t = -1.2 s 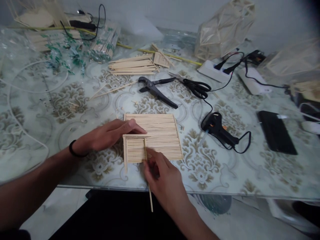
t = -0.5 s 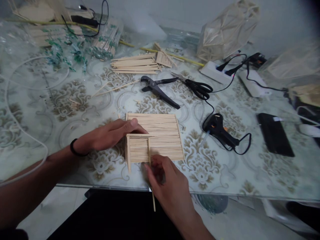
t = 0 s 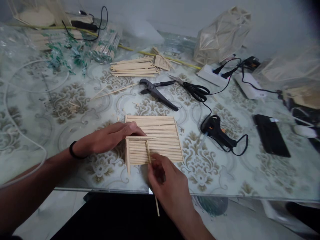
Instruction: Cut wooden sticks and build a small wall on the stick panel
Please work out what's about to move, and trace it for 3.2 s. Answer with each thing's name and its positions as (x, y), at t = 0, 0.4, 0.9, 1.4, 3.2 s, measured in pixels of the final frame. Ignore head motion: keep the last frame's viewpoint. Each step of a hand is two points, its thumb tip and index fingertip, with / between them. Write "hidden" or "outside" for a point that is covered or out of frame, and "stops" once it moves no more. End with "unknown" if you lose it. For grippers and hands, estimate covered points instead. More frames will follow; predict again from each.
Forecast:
long wooden stick: (153, 178) (159, 165) (192, 129) (190, 119) (190, 119)
dark gray cutting pliers: (157, 92) (157, 92) (157, 92) (158, 87) (173, 172)
right hand: (153, 166)/(150, 157) (161, 162)/(157, 150) (190, 115)/(189, 108) (167, 102)/(167, 81) (186, 182)/(190, 171)

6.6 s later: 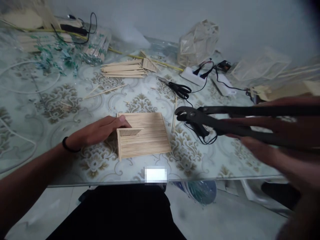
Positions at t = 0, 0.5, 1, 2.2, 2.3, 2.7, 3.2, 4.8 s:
dark gray cutting pliers: hidden (178, 136) (170, 146) (187, 112) (169, 96) (140, 93) (146, 91) (146, 91)
black-handled scissors: (175, 87) (175, 87) (175, 87) (175, 87) (175, 87) (175, 87) (173, 87) (171, 137)
left hand: (129, 118)/(133, 135) (126, 120)/(133, 133) (126, 120)/(133, 133) (129, 132)/(137, 131) (129, 131)/(137, 131) (128, 133)/(137, 131) (127, 134)/(136, 131) unknown

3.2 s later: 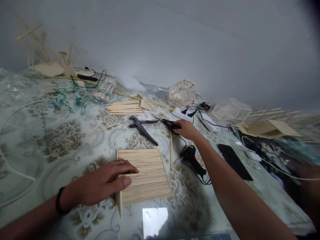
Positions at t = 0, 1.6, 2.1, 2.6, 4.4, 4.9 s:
black-handled scissors: (169, 124) (171, 178) (172, 183) (172, 183) (170, 176) (172, 185)
right hand: (175, 129)/(173, 125) (186, 181)/(182, 181) (183, 186)/(185, 187) (183, 186)/(183, 187) (178, 172)/(181, 178) (184, 185)/(183, 188)

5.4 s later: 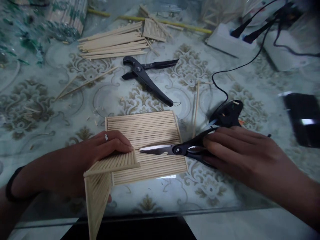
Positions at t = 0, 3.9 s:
black-handled scissors: (185, 150) (186, 163)
right hand: (205, 146)/(207, 154) (202, 165)/(211, 174)

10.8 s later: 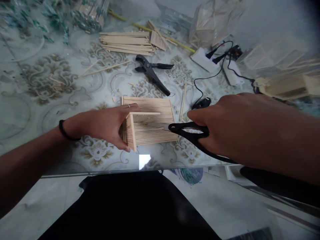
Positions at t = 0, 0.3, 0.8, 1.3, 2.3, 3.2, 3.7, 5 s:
black-handled scissors: (184, 130) (186, 130) (197, 134) (230, 98) (197, 87) stops
right hand: (196, 134)/(207, 131) (196, 133)/(212, 130) (186, 139)/(216, 144) (215, 107)/(243, 103) (172, 128)/(162, 128) (160, 130)/(153, 127) (153, 129)/(146, 125) (153, 122)/(151, 125)

